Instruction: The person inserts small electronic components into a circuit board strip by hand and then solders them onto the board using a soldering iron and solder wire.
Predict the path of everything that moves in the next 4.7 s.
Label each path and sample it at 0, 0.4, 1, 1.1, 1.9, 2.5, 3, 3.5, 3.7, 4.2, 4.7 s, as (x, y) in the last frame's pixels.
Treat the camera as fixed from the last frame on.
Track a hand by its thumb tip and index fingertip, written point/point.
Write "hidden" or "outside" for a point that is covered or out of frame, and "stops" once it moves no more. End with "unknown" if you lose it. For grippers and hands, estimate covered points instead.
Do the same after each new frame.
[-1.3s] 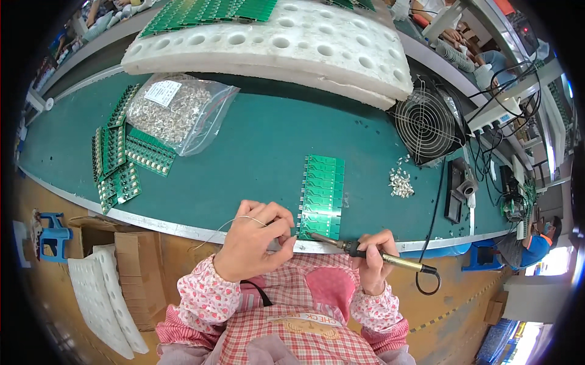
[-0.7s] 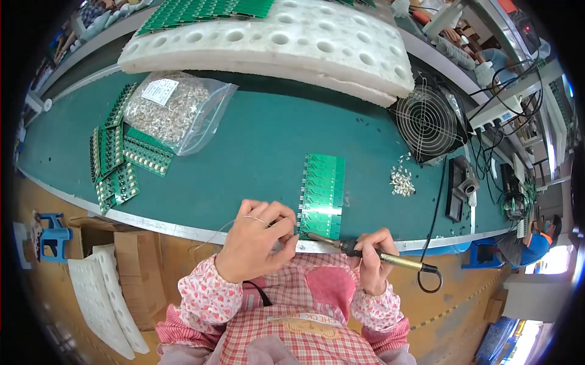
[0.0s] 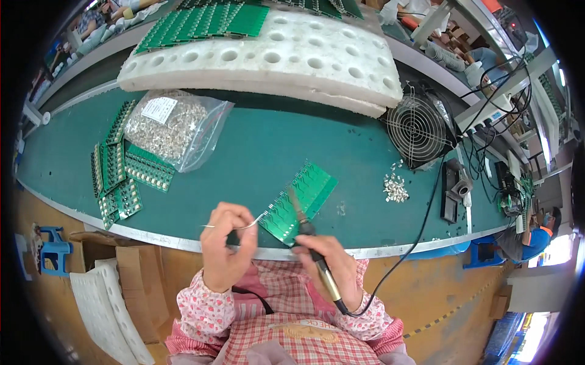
green circuit board strip: (298, 203) (295, 203) (318, 203) (320, 202) (322, 199) (323, 201) (330, 199) (259, 10) (252, 18) (274, 17) (274, 17)
soldering iron: (315, 251) (342, 188) (381, 219) (383, 220) (383, 217) (384, 220) (386, 227) (373, 223) (374, 228) (379, 224) (457, 245)
thin solder wire: (233, 228) (218, 238) (215, 206) (219, 201) (220, 200) (252, 184) (265, 172) (239, 133) (229, 117) (203, 76) hidden
left hand: (250, 226)/(245, 232) (276, 243)/(247, 222) (270, 216)/(266, 212) (272, 207)/(268, 205) (272, 199)/(269, 199) (274, 204)/(272, 202) (282, 196)/(283, 194) (240, 22)/(243, 27) (242, 29)/(246, 30) (244, 52)/(260, 56) (102, 129)/(92, 128)
right hand: (306, 252)/(306, 237) (331, 193)/(337, 174) (359, 210)/(370, 204) (360, 211)/(371, 205) (363, 210)/(370, 203) (361, 211)/(373, 204) (370, 211)/(377, 204) (359, 208)/(363, 202) (360, 211)/(363, 205) (367, 210)/(368, 205) (462, 239)/(457, 227)

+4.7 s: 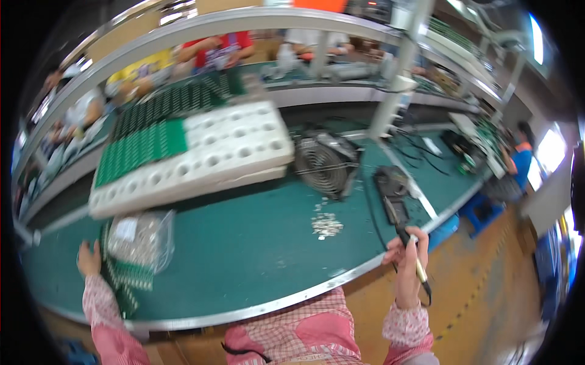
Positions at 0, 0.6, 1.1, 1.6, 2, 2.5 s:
soldering iron: (409, 248) (416, 200) stops
green circuit board strip with connectors: (104, 246) (80, 239) (154, 250) (167, 243) (153, 300) (251, 245)
left hand: (94, 241)/(86, 241) (80, 235)/(76, 232) (135, 247)/(136, 235) (148, 265)/(133, 259) (143, 309)/(127, 302) (243, 248)/(246, 241)
right hand: (413, 240)/(406, 231) (415, 193)/(409, 191) (429, 315)/(425, 297) (323, 227)/(327, 206) (319, 223)/(325, 204) (337, 219)/(337, 209)

